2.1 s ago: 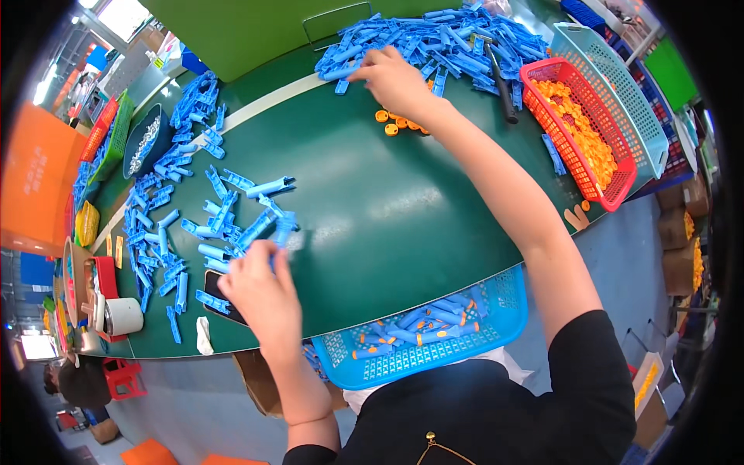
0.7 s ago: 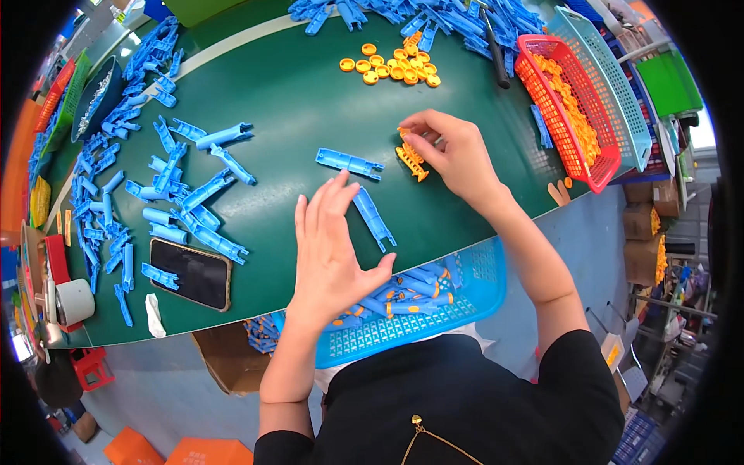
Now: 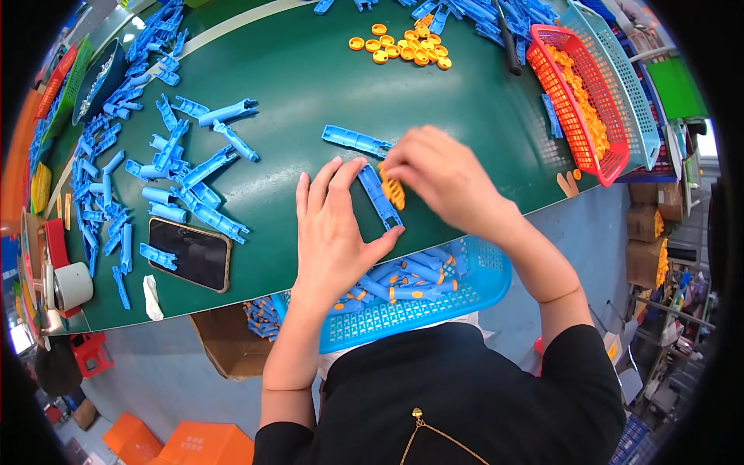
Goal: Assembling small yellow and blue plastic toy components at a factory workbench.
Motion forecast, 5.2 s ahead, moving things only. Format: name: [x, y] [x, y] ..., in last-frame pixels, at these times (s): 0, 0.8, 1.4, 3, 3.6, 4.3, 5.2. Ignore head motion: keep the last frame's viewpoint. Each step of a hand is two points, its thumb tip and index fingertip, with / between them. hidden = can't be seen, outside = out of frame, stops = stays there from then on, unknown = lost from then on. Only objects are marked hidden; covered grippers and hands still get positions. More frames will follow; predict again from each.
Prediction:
blue plastic half shell: [379, 196] [384, 232] [378, 227] [400, 208] [398, 211] [387, 220] [383, 218]
yellow ribbed insert: [392, 187] [392, 240] [376, 229] [411, 211] [405, 212] hidden [387, 223]
blue plastic half shell: hidden hidden hidden [446, 196] [407, 200] [389, 214] [384, 213]
left hand: [393, 228]/[361, 163] [397, 271]/[379, 199] [402, 260]/[369, 197] [389, 202]/[393, 173] [391, 206]/[391, 174] [374, 224]/[364, 191] [378, 226]/[356, 192]
right hand: [397, 177]/[401, 168] [401, 224]/[405, 218] [389, 249]/[383, 222] [459, 218]/[458, 180] [418, 230]/[412, 192] [391, 235]/[399, 206] [395, 238]/[403, 205]

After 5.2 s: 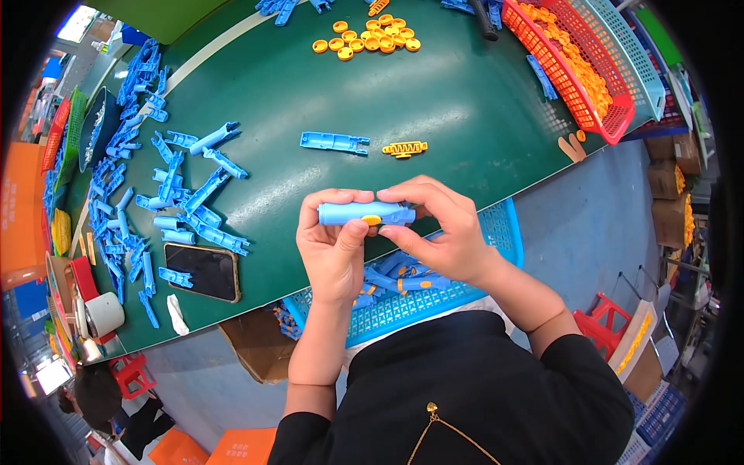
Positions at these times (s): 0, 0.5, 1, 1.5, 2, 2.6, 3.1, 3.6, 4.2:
blue plastic half shell: [366, 215] [384, 225] [380, 223] [379, 219] [380, 208] [381, 209] hidden hidden hidden
blue plastic half shell: [335, 143] [335, 143] [335, 143] [335, 143] [335, 143] [335, 143] [335, 143] [335, 143] [347, 162]
yellow ribbed insert: [371, 220] [394, 227] [388, 211] hidden hidden hidden hidden hidden hidden
blue plastic half shell: [366, 210] [381, 221] [377, 219] [381, 216] hidden hidden hidden hidden hidden
round yellow cap: [413, 45] [413, 45] [413, 45] [417, 45] [378, 201] [380, 202] [371, 194] [392, 232] hidden
left hand: [359, 225]/[337, 194] [400, 236]/[365, 218] [400, 237]/[393, 216] [390, 209]/[377, 195] [390, 210]/[376, 190] [385, 206]/[374, 188] [368, 193]/[395, 191] [405, 236]/[409, 232] [339, 180]/[337, 161]
right hand: [383, 233]/[385, 199] [410, 218]/[406, 194] [404, 211]/[400, 194] [416, 56]/[423, 39] [369, 223]/[385, 187] [364, 223]/[372, 187] [369, 208]/[381, 185] [417, 173]/[407, 146] [424, 145]/[413, 132]

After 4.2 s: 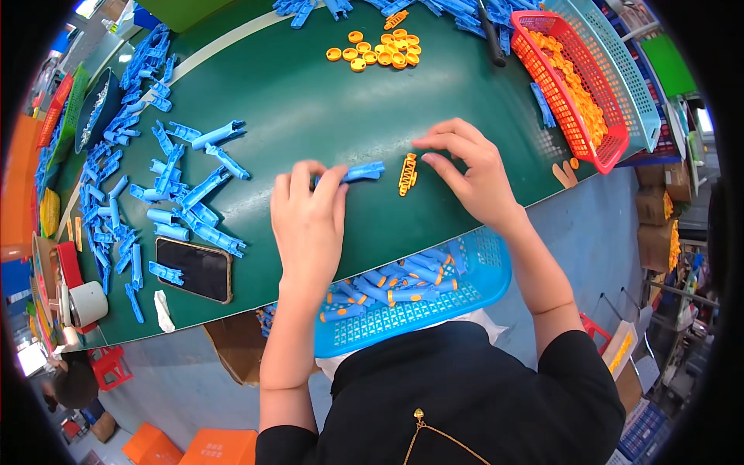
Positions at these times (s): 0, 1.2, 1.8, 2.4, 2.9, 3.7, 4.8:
blue plastic half shell: [351, 173] [366, 160] stops
yellow ribbed insert: [408, 174] [432, 167] [469, 169] [374, 229] [369, 229] hidden [368, 228]
blue plastic half shell: [206, 187] [206, 187] [356, 219] [373, 225] [374, 229] [375, 264] [357, 222]
left hand: [341, 189]/[341, 171] [294, 180]/[277, 149] [365, 228]/[332, 186] [382, 251]/[356, 194] [383, 252]/[355, 196] [381, 274]/[369, 258] [353, 220]/[356, 182]
right hand: [427, 164]/[418, 150] [441, 170]/[441, 163] [474, 163]/[473, 156] [377, 213]/[376, 206] [370, 212]/[368, 203] [389, 267]/[386, 247] [449, 177]/[441, 144]

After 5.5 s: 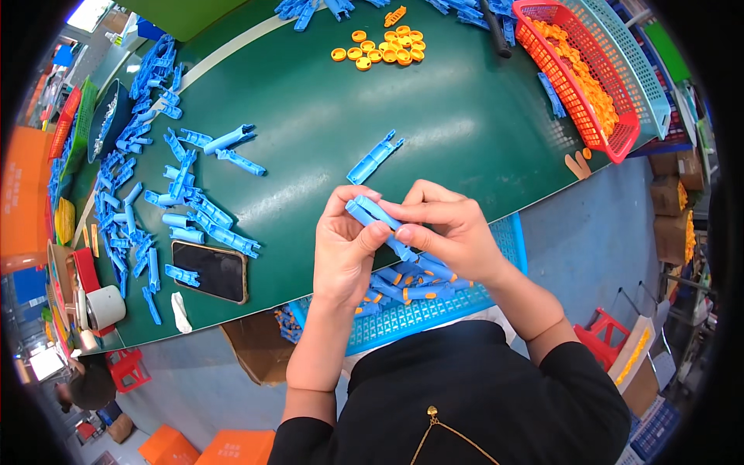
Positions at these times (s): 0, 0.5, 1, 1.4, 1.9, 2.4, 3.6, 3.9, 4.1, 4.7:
blue plastic half shell: [385, 217] [389, 208] [379, 218] [379, 223] [368, 225] [378, 231] hidden hidden hidden hidden
blue plastic half shell: [241, 162] [241, 162] [241, 162] [241, 162] [241, 162] [241, 162] [268, 169] [332, 186] [335, 188] [339, 185]
left hand: [385, 222]/[368, 191] [373, 213]/[366, 174] [358, 229]/[361, 206] [376, 240]/[358, 214] [385, 242]/[353, 217] [387, 242]/[362, 222] [283, 193]/[279, 179] [342, 216]/[310, 176] [349, 217]/[310, 160] [350, 213]/[313, 157]
right hand: [398, 237]/[383, 206] [404, 230]/[389, 204] [385, 253]/[380, 222] [391, 240]/[392, 212] [395, 240]/[397, 201] [395, 249]/[397, 217] [371, 43]/[368, 40] [373, 30]/[363, 25] [365, 48]/[355, 41] [340, 63]/[335, 54]

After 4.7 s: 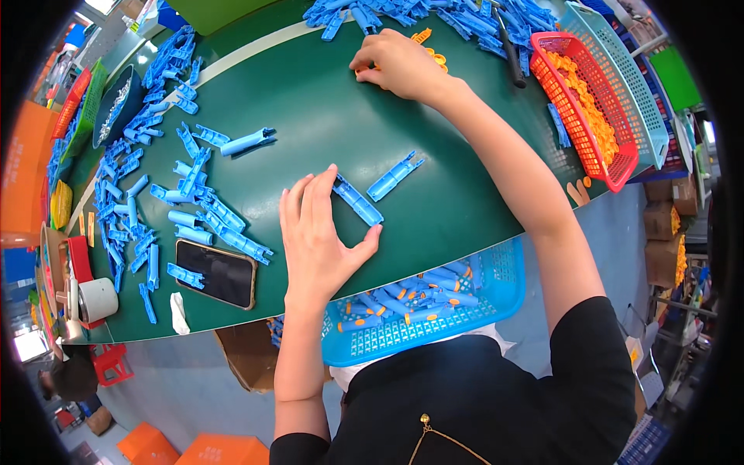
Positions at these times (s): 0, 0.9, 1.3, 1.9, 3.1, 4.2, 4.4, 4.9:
blue plastic half shell: [395, 176] [395, 176] [395, 176] [401, 185] [392, 178] [392, 178] [395, 179] [423, 201]
blue plastic half shell: [357, 200] [365, 210] [368, 210] [366, 223] [379, 244] [375, 277] [391, 256] [416, 220]
yellow ribbed insert: [421, 36] [419, 38] [412, 42] [418, 216] [384, 232] [369, 283] [382, 262] [409, 225]
round yellow cap: [359, 72] [357, 104] stops
left hand: [363, 228]/[334, 171] [367, 240]/[351, 179] [369, 244]/[352, 180] [371, 248]/[357, 181] [388, 259]/[368, 187] [383, 281]/[374, 263] [376, 249]/[398, 228] [387, 212]/[389, 192]
right hand: [362, 79]/[357, 70] [427, 54]/[421, 48] [426, 38]/[420, 31] [446, 202]/[435, 195] [384, 221]/[383, 215] [399, 264]/[392, 248] [407, 195]/[398, 179] [437, 224]/[430, 191]

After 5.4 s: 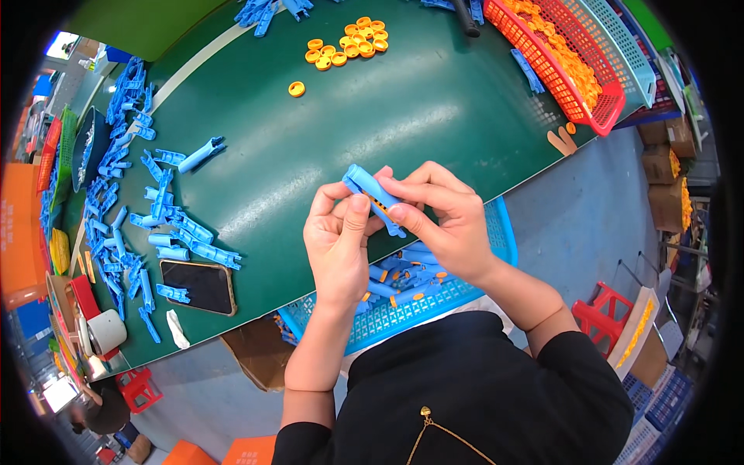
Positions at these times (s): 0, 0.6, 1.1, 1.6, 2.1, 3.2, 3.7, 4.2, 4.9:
blue plastic half shell: [375, 192] [378, 214] [368, 219] [360, 227] [369, 232] [362, 219] [377, 190] [387, 192] hidden
blue plastic half shell: [372, 208] [375, 220] [368, 222] [361, 230] [369, 234] [365, 219] [375, 191] [385, 193] hidden
yellow ribbed insert: [379, 207] hidden hidden hidden [375, 229] [369, 204] hidden hidden hidden
round yellow cap: [380, 45] [380, 45] [380, 45] [380, 45] [380, 45] [380, 45] [379, 56] [406, 109] [391, 190]
left hand: [360, 193]/[360, 182] [371, 206]/[361, 184] [358, 233]/[323, 207] [381, 235]/[339, 211] [380, 238]/[357, 219] [400, 253]/[350, 207] [386, 193]/[371, 176] [400, 197]/[382, 175] [396, 201]/[384, 173]
right hand: [393, 214]/[382, 182] [397, 234]/[385, 204] [390, 237]/[393, 204] [392, 238]/[394, 206] [391, 239]/[393, 210] [354, 168]/[353, 178] [385, 73]/[382, 67] [408, 121]/[411, 97] [384, 210]/[401, 171]

